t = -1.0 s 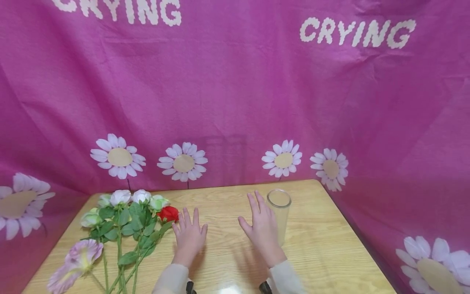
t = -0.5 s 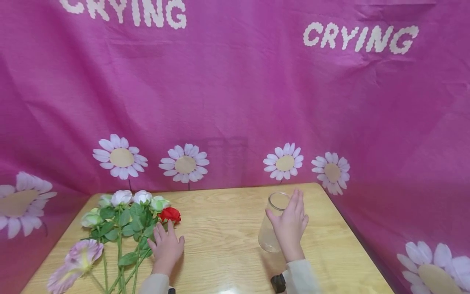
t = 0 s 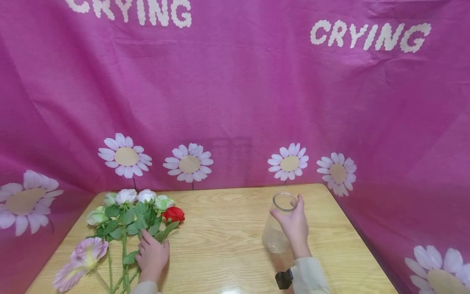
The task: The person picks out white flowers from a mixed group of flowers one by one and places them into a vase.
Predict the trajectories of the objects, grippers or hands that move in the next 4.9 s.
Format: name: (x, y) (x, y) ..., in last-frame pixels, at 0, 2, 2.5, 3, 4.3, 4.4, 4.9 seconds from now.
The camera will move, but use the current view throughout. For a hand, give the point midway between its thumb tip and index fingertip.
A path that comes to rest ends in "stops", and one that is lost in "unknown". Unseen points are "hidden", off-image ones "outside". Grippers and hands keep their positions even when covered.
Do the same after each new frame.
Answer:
white rose with leafy stem: (125, 219) hidden hidden (126, 212) (192, 133) (199, 130) (234, 118)

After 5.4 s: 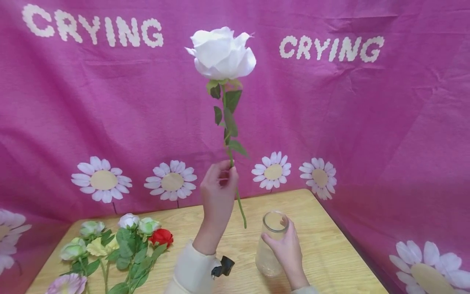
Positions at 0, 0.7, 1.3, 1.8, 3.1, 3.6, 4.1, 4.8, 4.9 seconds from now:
white rose with leafy stem: (227, 116) (245, 124) (264, 149) (271, 169) (292, 185) stops
left hand: (237, 166) (260, 169) (271, 186) (272, 202) (259, 213) (244, 211) (227, 209) (203, 212) (200, 213)

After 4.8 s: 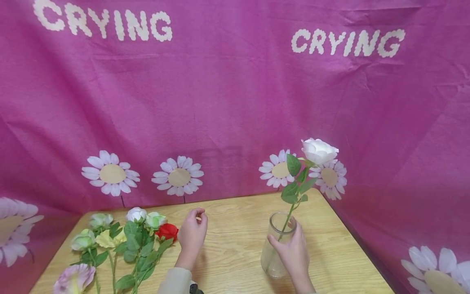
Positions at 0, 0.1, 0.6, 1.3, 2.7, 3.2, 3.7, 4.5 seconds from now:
left hand: (209, 209) (205, 210) (184, 218) (165, 231) (146, 264) (147, 264) (143, 265) (145, 258)

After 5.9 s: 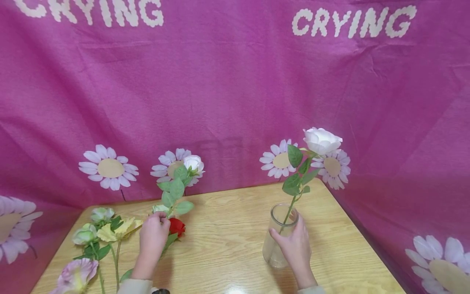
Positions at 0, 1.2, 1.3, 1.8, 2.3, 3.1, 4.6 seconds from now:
white rose with leafy stem: (175, 195) (216, 166) (218, 164) (225, 154) (237, 147) (240, 146) (279, 167)
left hand: (171, 215) (211, 194) (213, 193) (222, 187) (236, 180) (247, 177) (282, 194)

